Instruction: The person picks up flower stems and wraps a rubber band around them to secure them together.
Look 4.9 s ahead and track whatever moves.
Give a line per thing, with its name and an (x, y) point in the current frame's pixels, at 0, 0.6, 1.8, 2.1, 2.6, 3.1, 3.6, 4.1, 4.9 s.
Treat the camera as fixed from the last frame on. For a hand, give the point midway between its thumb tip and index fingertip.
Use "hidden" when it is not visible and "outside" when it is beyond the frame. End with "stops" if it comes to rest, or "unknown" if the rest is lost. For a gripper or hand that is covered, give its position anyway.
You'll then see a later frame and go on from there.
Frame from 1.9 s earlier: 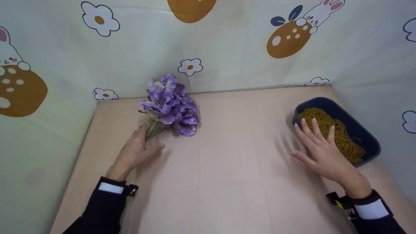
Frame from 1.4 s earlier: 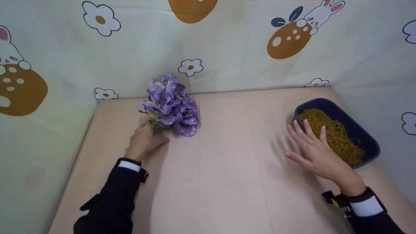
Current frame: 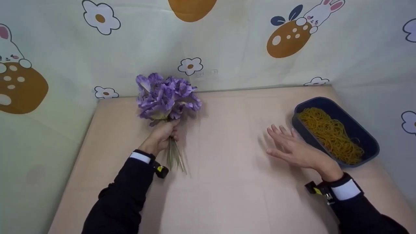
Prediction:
bunch of purple artificial flowers: (166, 106) (168, 96) (194, 122) (187, 120) (183, 119) (177, 119) (181, 120) stops
left hand: (175, 125) (188, 116) (228, 140) (214, 133) (205, 130) (203, 130) (208, 132) (205, 129) (204, 130)
right hand: (265, 142) (244, 145) (237, 158) (243, 158) (242, 160) (232, 158) (233, 154) (238, 157) (231, 155)

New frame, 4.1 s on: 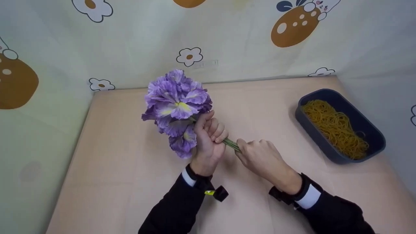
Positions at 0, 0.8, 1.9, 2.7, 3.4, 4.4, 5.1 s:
bunch of purple artificial flowers: (182, 114) (180, 115) (162, 114) (156, 114) (161, 113) (163, 114) (170, 113)
yellow rubber band: hidden hidden hidden hidden hidden (278, 135) (248, 144)
left hand: (205, 124) (204, 125) (186, 118) (182, 117) (184, 117) (186, 117) (191, 118)
right hand: (239, 152) (233, 151) (250, 135) (317, 126) (321, 121) (284, 139) (252, 150)

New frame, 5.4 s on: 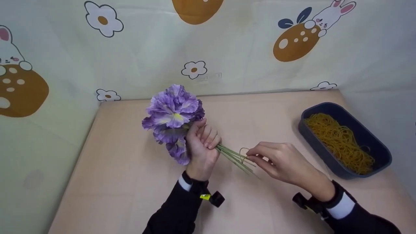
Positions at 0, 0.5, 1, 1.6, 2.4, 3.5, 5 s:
bunch of purple artificial flowers: (178, 124) (187, 124) (187, 123) (172, 127) (166, 126) (182, 124) (170, 121)
yellow rubber band: (244, 155) (238, 154) (240, 155) (227, 159) (227, 160) (248, 155) (238, 151)
left hand: (199, 130) (207, 133) (207, 136) (194, 135) (188, 132) (205, 140) (193, 131)
right hand: (246, 160) (239, 155) (235, 151) (224, 172) (226, 190) (250, 137) (249, 146)

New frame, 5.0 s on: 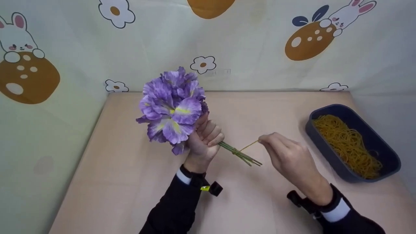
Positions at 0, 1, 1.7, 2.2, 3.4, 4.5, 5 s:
bunch of purple artificial flowers: (178, 115) (181, 118) (163, 119) (168, 116) (187, 117) (161, 118) (160, 119)
yellow rubber band: (244, 148) (244, 159) (229, 157) (233, 152) (248, 163) (229, 152) (227, 150)
left hand: (201, 127) (201, 131) (183, 125) (191, 124) (207, 134) (183, 123) (182, 122)
right hand: (256, 144) (239, 150) (224, 185) (242, 171) (243, 147) (226, 171) (230, 173)

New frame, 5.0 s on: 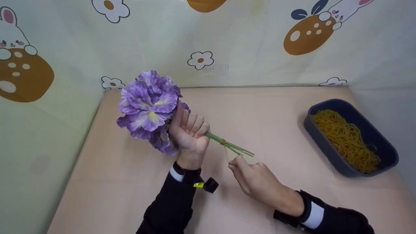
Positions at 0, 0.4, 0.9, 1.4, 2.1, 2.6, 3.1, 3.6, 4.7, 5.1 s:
bunch of purple artificial flowers: (157, 116) (156, 115) (157, 114) (162, 111) (177, 111) (181, 114) (176, 114) (174, 115) (191, 108) (207, 104)
yellow rubber band: (225, 146) (226, 145) (228, 143) (229, 146) (238, 154) (240, 154) (241, 152) (238, 151) (236, 156) (237, 158)
left hand: (179, 119) (179, 119) (180, 118) (185, 118) (199, 122) (203, 125) (199, 124) (198, 124) (209, 121) (223, 116)
right hand: (228, 169) (239, 166) (247, 161) (248, 159) (243, 161) (241, 158) (237, 151) (237, 155) (233, 162) (233, 167)

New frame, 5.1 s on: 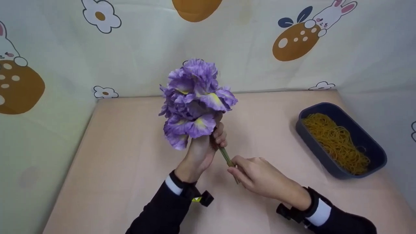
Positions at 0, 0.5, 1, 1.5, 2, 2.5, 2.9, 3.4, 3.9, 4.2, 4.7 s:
bunch of purple artificial flowers: (198, 110) (226, 101) (235, 116) (235, 126) (233, 130) stops
yellow rubber band: (230, 163) (238, 158) (236, 166) (236, 172) hidden hidden hidden hidden hidden (234, 176) (234, 176)
left hand: (214, 123) (231, 136) (232, 151) (231, 155) (229, 158) (227, 157) (227, 158) (227, 158) (227, 158) (223, 147) (206, 129)
right hand: (227, 172) (234, 168) (234, 173) (236, 180) (236, 184) (233, 184) (232, 185) (232, 185) (233, 183) (239, 174) (255, 151)

